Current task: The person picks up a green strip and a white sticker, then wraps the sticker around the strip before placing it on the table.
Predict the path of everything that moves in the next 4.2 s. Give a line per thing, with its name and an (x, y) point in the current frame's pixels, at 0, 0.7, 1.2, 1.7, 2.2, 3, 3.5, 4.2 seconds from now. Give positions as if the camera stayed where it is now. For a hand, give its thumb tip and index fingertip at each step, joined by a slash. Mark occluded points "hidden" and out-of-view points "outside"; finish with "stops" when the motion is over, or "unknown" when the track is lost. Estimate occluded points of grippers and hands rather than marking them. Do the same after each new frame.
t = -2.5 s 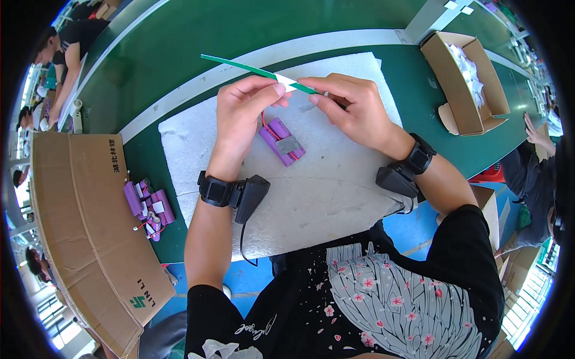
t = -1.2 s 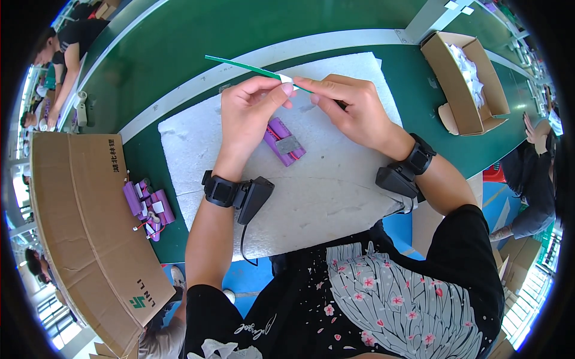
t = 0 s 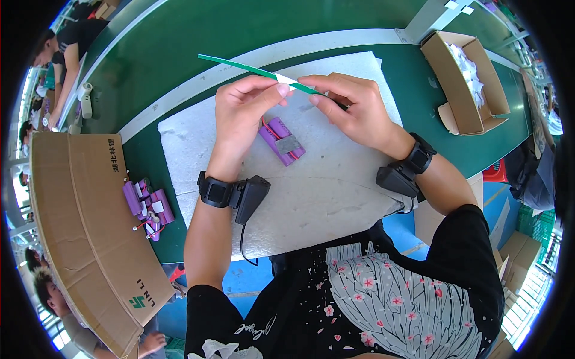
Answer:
small white sticker: (286, 81) (255, 68) (225, 62) (207, 60) (207, 60) (273, 73) (275, 74) (229, 63)
left hand: (283, 88)/(285, 83) (253, 76)/(257, 70) (220, 70)/(229, 65) (200, 67)/(209, 63) (202, 67)/(212, 62) (269, 79)/(273, 76) (271, 80)/(276, 78) (222, 71)/(230, 65)

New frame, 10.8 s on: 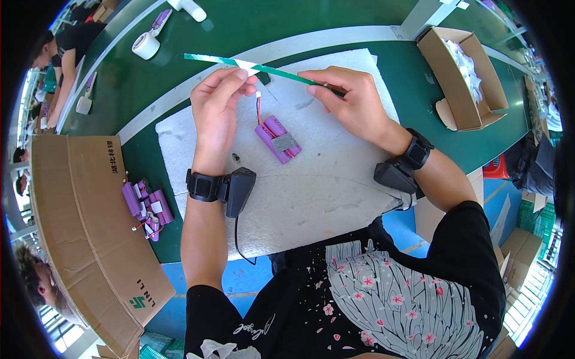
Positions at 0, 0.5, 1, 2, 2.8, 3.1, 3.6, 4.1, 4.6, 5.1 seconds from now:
long green plastic strip: (268, 70) (268, 70) (268, 69) (258, 76) (261, 72) (263, 70) (264, 69) (263, 69) (262, 73) (259, 80)
small white sticker: (246, 66) (246, 66) (248, 66) (260, 78) (249, 71) (232, 67) (235, 67) (230, 65) (287, 81) (297, 87)
left hand: (238, 73)/(247, 68) (238, 73)/(247, 69) (240, 73)/(248, 68) (252, 85)/(259, 83) (242, 79)/(250, 75) (224, 74)/(232, 69) (229, 74)/(237, 70) (226, 74)/(235, 70) (280, 88)/(286, 85) (291, 95)/(294, 91)

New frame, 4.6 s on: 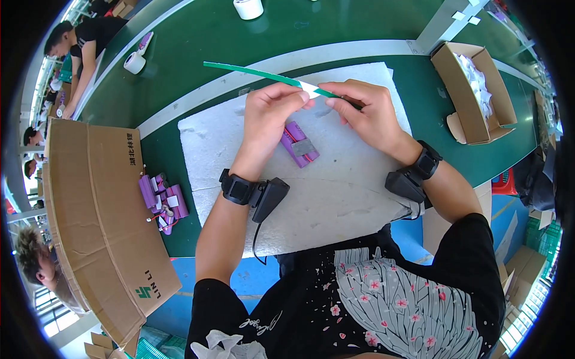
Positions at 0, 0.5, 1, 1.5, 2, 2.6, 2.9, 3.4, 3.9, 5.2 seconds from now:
long green plastic strip: (286, 80) (282, 86) (286, 77) (289, 73) (289, 75) (286, 81) (294, 87) (295, 88) (285, 77) (284, 75)
small white sticker: (309, 89) (318, 95) (248, 71) (231, 66) (277, 73) (307, 90) (319, 98) (320, 100) (302, 85) (267, 70)
left hand: (302, 95)/(308, 92) (312, 102)/(315, 99) (241, 77)/(249, 74) (222, 74)/(231, 71) (267, 79)/(275, 78) (299, 97)/(304, 95) (315, 108)/(316, 105) (321, 111)/(319, 107) (301, 92)/(302, 90) (262, 77)/(267, 73)
right hand: (331, 102)/(322, 88) (331, 105)/(324, 90) (335, 97)/(329, 86) (338, 92)/(332, 83) (335, 97)/(330, 87) (331, 104)/(325, 93) (329, 107)/(324, 99) unknown

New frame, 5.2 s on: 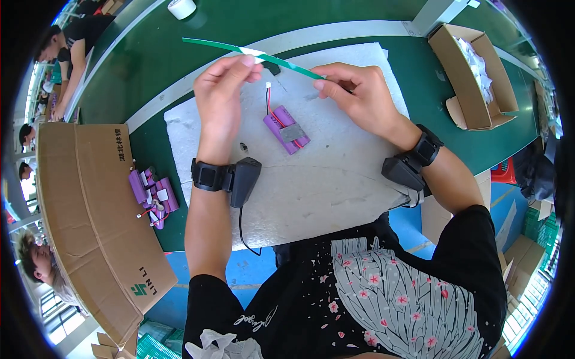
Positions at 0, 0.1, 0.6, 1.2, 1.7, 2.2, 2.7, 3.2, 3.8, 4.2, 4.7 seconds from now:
small white sticker: (252, 54) (234, 51) (270, 61) (294, 69) (299, 70) (299, 71) (294, 68) (262, 56) (255, 55) (258, 57) (268, 58)
left hand: (247, 61)/(253, 57) (229, 59)/(237, 54) (263, 65)/(267, 62) (290, 75)/(291, 72) (294, 77)/(295, 74) (295, 77)/(296, 74) (289, 75)/(291, 71) (256, 63)/(260, 59) (247, 62)/(250, 58) (252, 63)/(254, 59) (263, 65)/(265, 60)
right hand: (321, 85)/(314, 75) (321, 85)/(314, 75) (321, 85)/(314, 74) (320, 85)/(313, 73) (318, 94)/(311, 78) (317, 96)/(310, 79) (318, 94)/(311, 83) (319, 92)/(313, 84) (320, 84)/(315, 74) stops

